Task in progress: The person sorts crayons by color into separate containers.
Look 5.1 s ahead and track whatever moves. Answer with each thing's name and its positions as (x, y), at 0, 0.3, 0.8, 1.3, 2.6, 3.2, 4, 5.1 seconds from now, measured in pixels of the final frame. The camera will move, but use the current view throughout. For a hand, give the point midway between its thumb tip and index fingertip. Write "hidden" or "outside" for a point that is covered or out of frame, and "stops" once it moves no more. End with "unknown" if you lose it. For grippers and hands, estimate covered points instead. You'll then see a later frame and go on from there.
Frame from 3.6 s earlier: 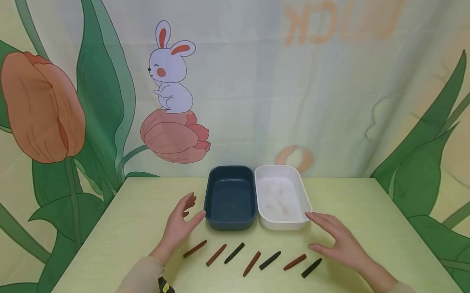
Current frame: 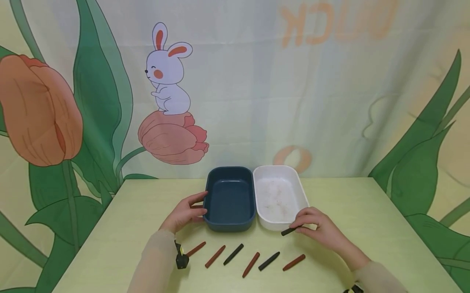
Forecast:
black crayon: (292, 230) (279, 221) (262, 214) (248, 206) (233, 205) stops
right hand: (291, 222) (278, 215) (261, 208) (249, 201) (235, 184) (242, 195) (262, 214) (268, 244)

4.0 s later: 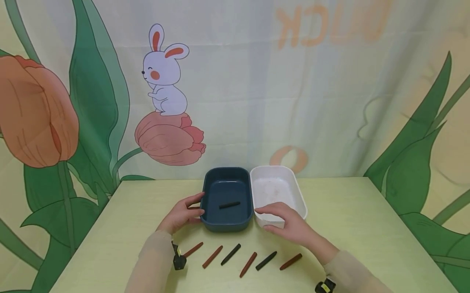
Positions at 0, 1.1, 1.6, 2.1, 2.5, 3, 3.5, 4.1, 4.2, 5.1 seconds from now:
black crayon: (267, 260) (267, 260) (267, 260) (267, 261) (267, 261) (266, 257) (267, 246) (262, 234) (260, 232) (243, 214)
right hand: (259, 214) (265, 244) (263, 250) (262, 253) (261, 252) (262, 251) (263, 239) (258, 228) (256, 226) (240, 210)

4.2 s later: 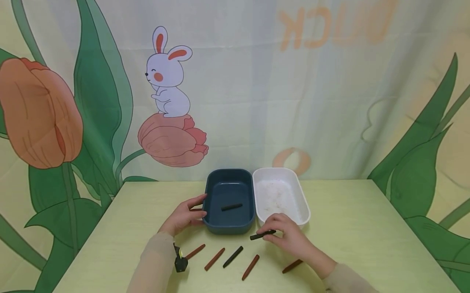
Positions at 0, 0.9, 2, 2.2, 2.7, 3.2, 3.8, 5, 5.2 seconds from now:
black crayon: (263, 234) (245, 216) (240, 195) (239, 195) (238, 195) (237, 209) stops
right hand: (259, 228) (242, 212) (237, 192) (237, 191) (235, 191) (235, 187) (240, 197) (233, 235) (232, 239)

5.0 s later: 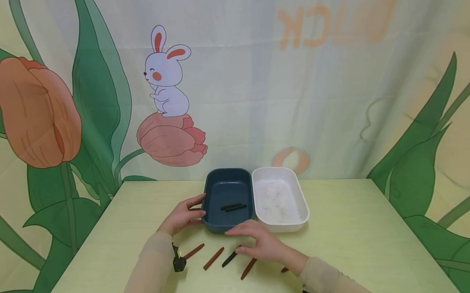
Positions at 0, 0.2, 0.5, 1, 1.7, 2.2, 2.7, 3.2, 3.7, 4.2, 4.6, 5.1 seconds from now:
black crayon: (231, 256) (231, 256) (231, 256) (231, 256) (232, 258) (232, 257) (232, 258) (233, 258) (232, 248) (234, 236) (238, 224) (242, 206)
right hand: (232, 235) (231, 239) (230, 245) (230, 253) (229, 251) (229, 250) (229, 252) (229, 251) (229, 241) (230, 230) (233, 220) (237, 203)

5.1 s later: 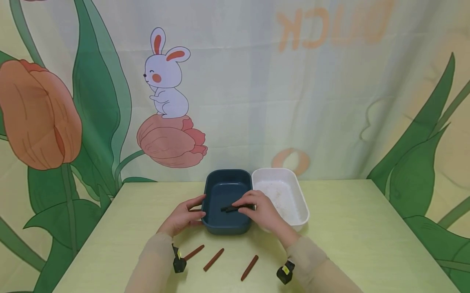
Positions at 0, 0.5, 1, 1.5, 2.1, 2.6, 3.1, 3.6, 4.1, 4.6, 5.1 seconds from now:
black crayon: (242, 207) (239, 200) (238, 197) (234, 215) stops
right hand: (236, 203) (234, 197) (233, 194) (235, 192) (241, 193) (252, 195) (275, 188) (292, 186) (298, 188) (298, 190) (296, 195)

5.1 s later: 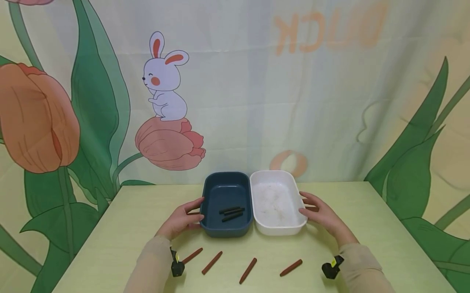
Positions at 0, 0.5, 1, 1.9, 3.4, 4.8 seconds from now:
left hand: (207, 202) (207, 202) (207, 202) (206, 204) (192, 221) (200, 242)

